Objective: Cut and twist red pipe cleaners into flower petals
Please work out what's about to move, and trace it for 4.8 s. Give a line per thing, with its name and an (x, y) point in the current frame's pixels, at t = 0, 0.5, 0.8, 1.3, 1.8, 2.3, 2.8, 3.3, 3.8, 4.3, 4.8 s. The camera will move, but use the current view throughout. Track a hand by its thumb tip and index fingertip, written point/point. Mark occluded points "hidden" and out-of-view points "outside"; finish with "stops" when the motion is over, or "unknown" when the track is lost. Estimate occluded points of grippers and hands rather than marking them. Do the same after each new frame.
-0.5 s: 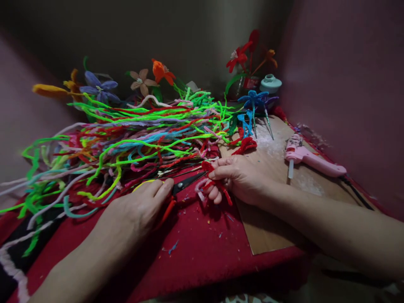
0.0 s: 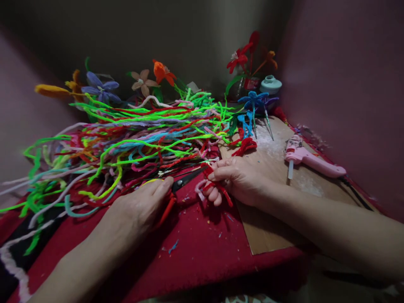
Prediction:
scissors with yellow and red handles: hidden (161, 184) (154, 188) (135, 200) stops
red pipe cleaner petal: (207, 169) (202, 178) (207, 157) (207, 157) (214, 156) (217, 155) (219, 153) (221, 153) (218, 154) (212, 160) (213, 161)
right hand: (210, 179)/(215, 180) (210, 177)/(205, 174) (207, 168)/(207, 166) (207, 171)/(210, 169) (209, 169)/(211, 166) (210, 166)/(211, 167) (212, 163)/(217, 164) (213, 162)/(220, 165) (211, 163)/(215, 169) (213, 156)/(214, 162) (216, 155)/(215, 165)

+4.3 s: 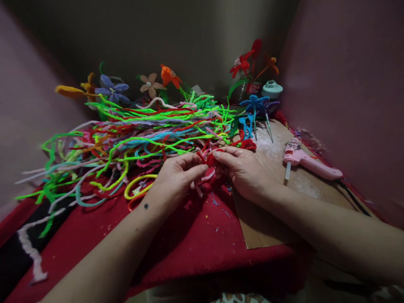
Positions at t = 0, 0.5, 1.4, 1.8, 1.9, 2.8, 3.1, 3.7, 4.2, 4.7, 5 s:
red pipe cleaner petal: (212, 157) (212, 158) (211, 158) (217, 155) (216, 156) (217, 155) (218, 158) (220, 154) (217, 156) (222, 156) (219, 155)
left hand: (212, 166)/(208, 172) (211, 166)/(204, 177) (207, 167)/(201, 178) (208, 164)/(206, 170) (209, 166)/(207, 166) (206, 166)/(208, 170) (211, 171)/(205, 179) (207, 170)/(208, 170) (207, 171)/(212, 184) (210, 172)/(208, 182) (210, 170)/(210, 181)
right hand: (213, 154)/(214, 160) (215, 153)/(214, 162) (214, 151)/(214, 155) (207, 163)/(211, 165) (207, 164)/(210, 165) (209, 163)/(211, 169) (210, 166)/(208, 170) (211, 161)/(219, 169) (208, 167)/(208, 169) (211, 165)/(217, 170) (210, 165)/(214, 171)

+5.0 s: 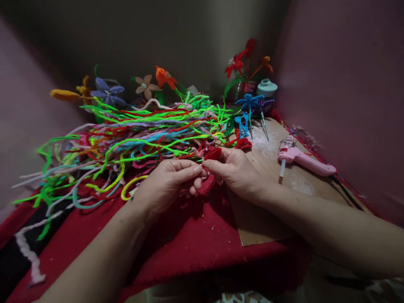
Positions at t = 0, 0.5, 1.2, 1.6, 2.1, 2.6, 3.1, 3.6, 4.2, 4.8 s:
red pipe cleaner petal: (213, 154) (219, 145) (242, 140) (240, 140) (237, 135) (226, 126) (227, 134) (240, 138) (240, 140) (240, 122)
bunch of red pipe cleaner petals: (243, 144) (243, 144) (243, 144) (243, 144) (243, 144) (243, 144) (243, 144) (243, 144) (244, 141) (242, 122)
left hand: (204, 169)/(204, 180) (208, 151)/(207, 155) (244, 143)/(230, 153) (242, 148)/(233, 153) (240, 138)/(232, 147) (219, 137)/(212, 150) (219, 142)/(214, 154) (237, 137)/(233, 145) (238, 147)/(235, 151) (237, 135)/(233, 137)
right hand: (203, 164)/(208, 170) (191, 191)/(198, 200) (187, 223)/(190, 223) (187, 223)/(189, 222) (187, 218)/(192, 220) (220, 131)/(221, 130) (218, 133)/(218, 137) (193, 199)/(214, 203) (192, 200)/(208, 206) (192, 200)/(212, 205)

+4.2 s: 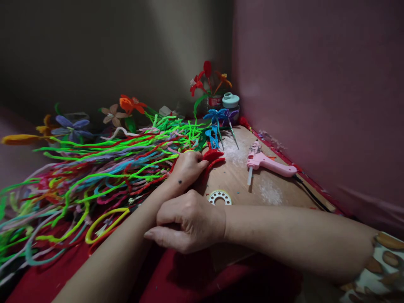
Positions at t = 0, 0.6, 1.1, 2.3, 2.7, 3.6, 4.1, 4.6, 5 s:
red pipe cleaner petal: (210, 155) (202, 141) (201, 141) (207, 159) stops
bunch of red pipe cleaner petals: (215, 155) (205, 140) (204, 140) (213, 158) stops
left hand: (208, 162)/(207, 167) (200, 154)/(197, 157) (202, 152)/(199, 157) (138, 146)/(140, 155) (85, 180)/(92, 180) (103, 153)/(111, 154) (108, 150)/(115, 150) (120, 166)/(128, 154) (120, 167)/(127, 156)
right hand: (146, 239)/(170, 239) (147, 238)/(174, 237) (147, 240)/(173, 239) (149, 249)/(175, 247) (150, 249)/(170, 253) (158, 240)/(169, 249) (155, 245)/(171, 251) (155, 242)/(170, 248) (153, 245)/(171, 248)

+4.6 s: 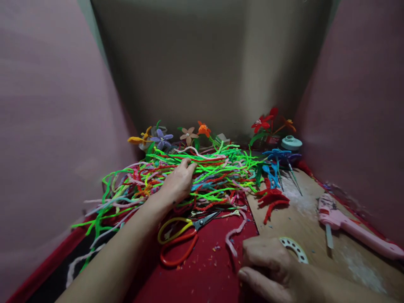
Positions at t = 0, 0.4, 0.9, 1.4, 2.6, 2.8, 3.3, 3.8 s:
long red pipe cleaner: hidden hidden (209, 167) (209, 168) (215, 159) (239, 171) (259, 192) (260, 194)
left hand: (193, 177)/(199, 168) (193, 178)/(198, 169) (192, 178)/(198, 172) (192, 181)/(197, 174) (186, 164)/(186, 164) (193, 170)/(195, 171) (208, 200)/(217, 198) (210, 198)/(216, 197)
right hand: (244, 269)/(258, 285) (244, 272)/(260, 285) (243, 271)/(258, 287) (243, 272)/(254, 287) (243, 272)/(262, 287) (246, 234)/(240, 230) (259, 195)/(258, 198) (260, 198)/(258, 196)

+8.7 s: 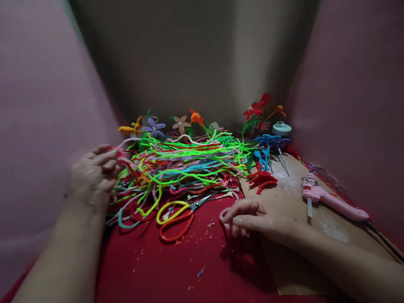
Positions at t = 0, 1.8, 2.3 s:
long red pipe cleaner: (126, 164) (97, 169) (97, 169)
left hand: (122, 154)/(113, 149) (164, 169)/(165, 164) (165, 168)/(164, 166)

